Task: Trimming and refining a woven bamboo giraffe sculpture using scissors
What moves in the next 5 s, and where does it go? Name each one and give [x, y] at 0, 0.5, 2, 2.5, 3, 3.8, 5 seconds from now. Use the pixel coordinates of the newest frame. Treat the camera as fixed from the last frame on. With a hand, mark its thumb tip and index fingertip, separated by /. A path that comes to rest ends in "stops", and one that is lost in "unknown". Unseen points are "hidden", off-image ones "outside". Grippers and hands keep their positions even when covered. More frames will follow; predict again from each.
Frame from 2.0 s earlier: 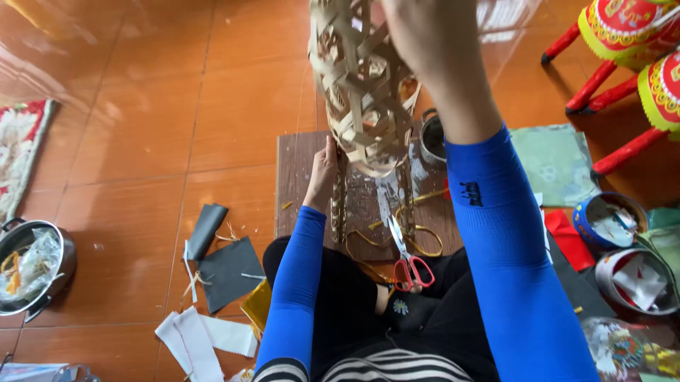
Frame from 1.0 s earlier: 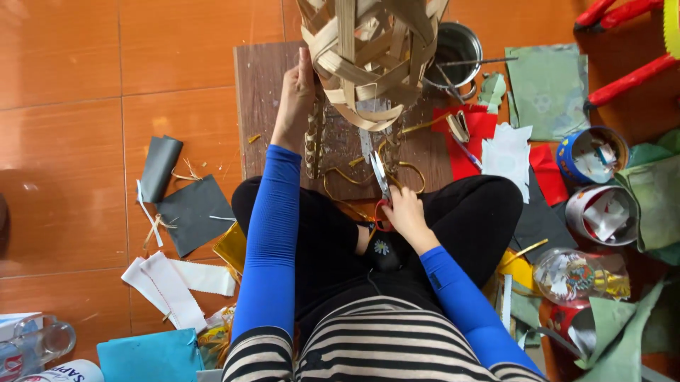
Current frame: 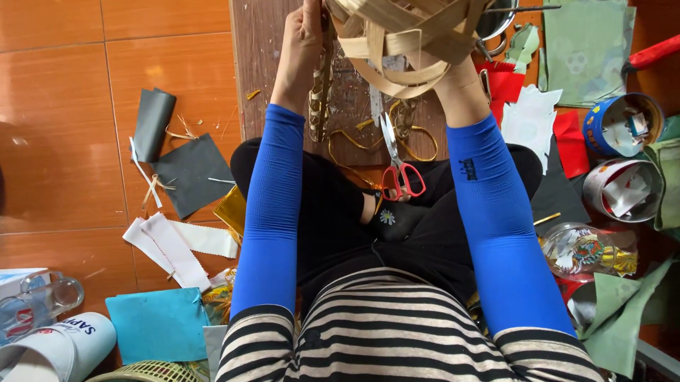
woven bamboo animal sculpture: [388, 37] [384, 34] outside [393, 0] outside outside outside
left hand: outside/[335, 25] [305, 2]/[330, 32] outside/[327, 13] outside/[339, 6] outside/[335, 3] [369, 22]/[353, 3] [362, 23]/[362, 15]
right hand: [390, 24]/[397, 1] [388, 31]/[388, 27] [403, 96]/[428, 58] [366, 10]/outside outside outside [390, 4]/[373, 6]

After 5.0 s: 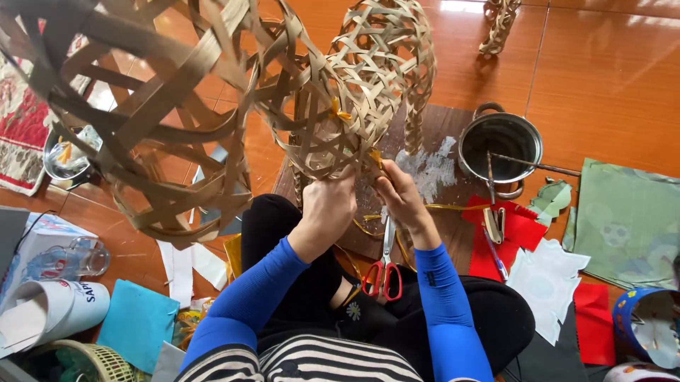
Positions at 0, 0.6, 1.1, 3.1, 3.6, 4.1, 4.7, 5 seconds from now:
woven bamboo animal sculpture: [335, 106] [345, 107] [345, 110] [300, 99] [403, 106] [378, 132] [380, 168] [377, 173]
left hand: [348, 184]/[354, 177] [355, 188]/[362, 164] [361, 190]/[364, 172] [323, 116]/[345, 131] [329, 115]/[338, 139] [338, 120]/[356, 135] [312, 119]/[340, 138] [318, 118]/[348, 139]
right hand: [377, 177]/[367, 172] [376, 173]/[387, 147] [374, 175]/[379, 157] unknown

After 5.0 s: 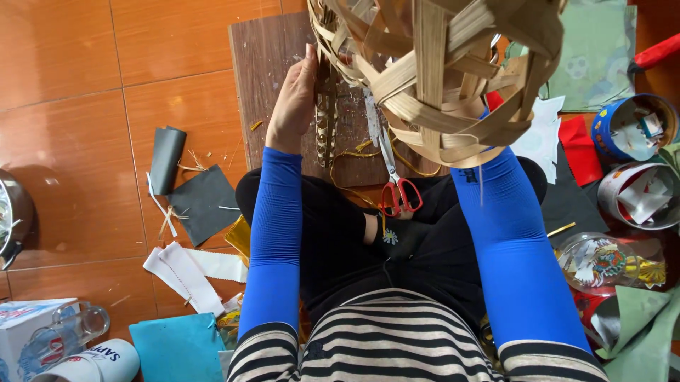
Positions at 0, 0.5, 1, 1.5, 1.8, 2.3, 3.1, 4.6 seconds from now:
woven bamboo animal sculpture: [409, 64] outside outside outside outside outside [405, 86] [178, 163]
red-handled scissors: [394, 180] [394, 180] [394, 180] [394, 180] [394, 180] [394, 180] [394, 180] [371, 167]
left hand: [311, 51]/[342, 64] [307, 49]/[317, 85] [326, 60]/[332, 61] [332, 60]/[335, 51] [326, 54]/[331, 53] [336, 49]/[335, 61] [341, 82]/[346, 86] [210, 193]/[228, 202]
right hand: [413, 99]/[420, 38] outside outside unknown

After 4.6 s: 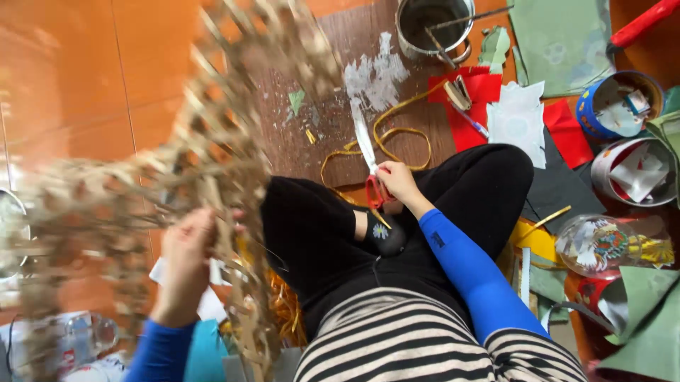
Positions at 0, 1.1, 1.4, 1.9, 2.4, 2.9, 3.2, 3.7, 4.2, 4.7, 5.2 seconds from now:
woven bamboo animal sculpture: [175, 180] [246, 201] [243, 184] [256, 198] [251, 201] [250, 205] [251, 203] [255, 198] [241, 204] [251, 200] [254, 200]
red-handled scissors: [372, 172] [338, 114] stops
long yellow ribbon: [388, 136] [399, 134] [399, 123] [344, 195] [333, 212] [339, 210] [348, 204] [323, 217] [296, 228] [305, 228] [311, 227]
left hand: [209, 209]/[228, 217] [277, 217]/[293, 220] [272, 204]/[290, 209] [283, 221]/[299, 229] [286, 232]/[295, 224] [287, 233]/[294, 232] [288, 234]/[295, 232] [271, 231]/[268, 236] [316, 225]/[308, 218] [311, 228]/[306, 223] [301, 217]/[302, 217]
right hand: [375, 175]/[376, 170] [420, 113]/[429, 102] [434, 102]/[437, 94] [364, 201]/[362, 192] [324, 226]/[320, 229] [339, 223]/[334, 222] [321, 223]/[317, 222] [324, 223]/[325, 218] [298, 229]/[293, 225] [310, 225]/[311, 226] [307, 222]/[302, 219]

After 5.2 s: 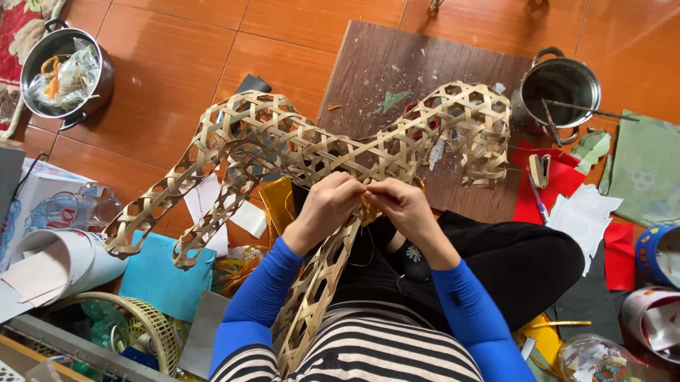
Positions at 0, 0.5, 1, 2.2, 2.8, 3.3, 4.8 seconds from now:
red-handled scissors: [419, 114] [419, 114] [419, 114] [419, 114] [419, 114] [419, 114] [456, 170]
long yellow ribbon: [368, 204] [372, 195] [375, 215] [373, 200] [384, 235] [381, 214] [387, 184]
left hand: [360, 190]/[363, 191] [356, 188]/[358, 199] [368, 204]/[364, 204] [368, 201]/[373, 186] [363, 209]/[377, 172] [352, 206]/[363, 187] [363, 181]/[370, 182]
right hand: [367, 198]/[364, 193] [384, 197]/[383, 201] [374, 214]/[374, 207] [376, 207]/[368, 198] [372, 206]/[370, 203] [381, 212]/[383, 209] [449, 177]/[458, 175]

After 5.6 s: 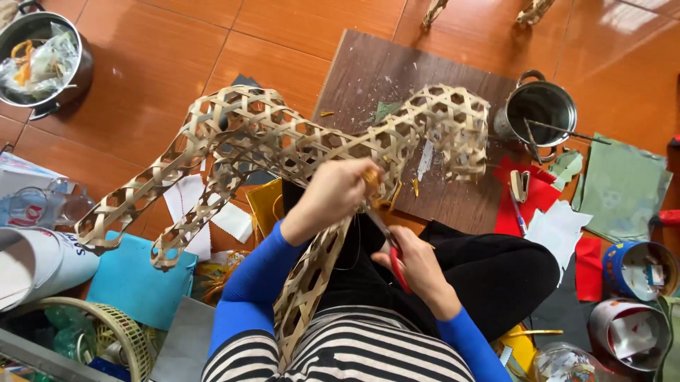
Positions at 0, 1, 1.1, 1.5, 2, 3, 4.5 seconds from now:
red-handled scissors: [390, 242] [496, 213] [484, 206] [465, 184] [466, 216] [476, 211] [471, 201]
long yellow ribbon: [372, 183] [364, 179] [363, 182] [362, 178] [360, 180] [358, 161] [360, 164]
left hand: [368, 184]/[380, 182] [354, 181]/[376, 167] [357, 180]/[378, 170] [359, 178]/[377, 170] [357, 181]/[371, 170] [364, 160]/[350, 124] [371, 167]/[346, 127]
right hand: [372, 257]/[387, 234] [470, 222]/[489, 216] [457, 213]/[482, 205] [448, 188]/[466, 183] [457, 213]/[452, 220] [487, 220]/[450, 207] [482, 197]/[450, 193]

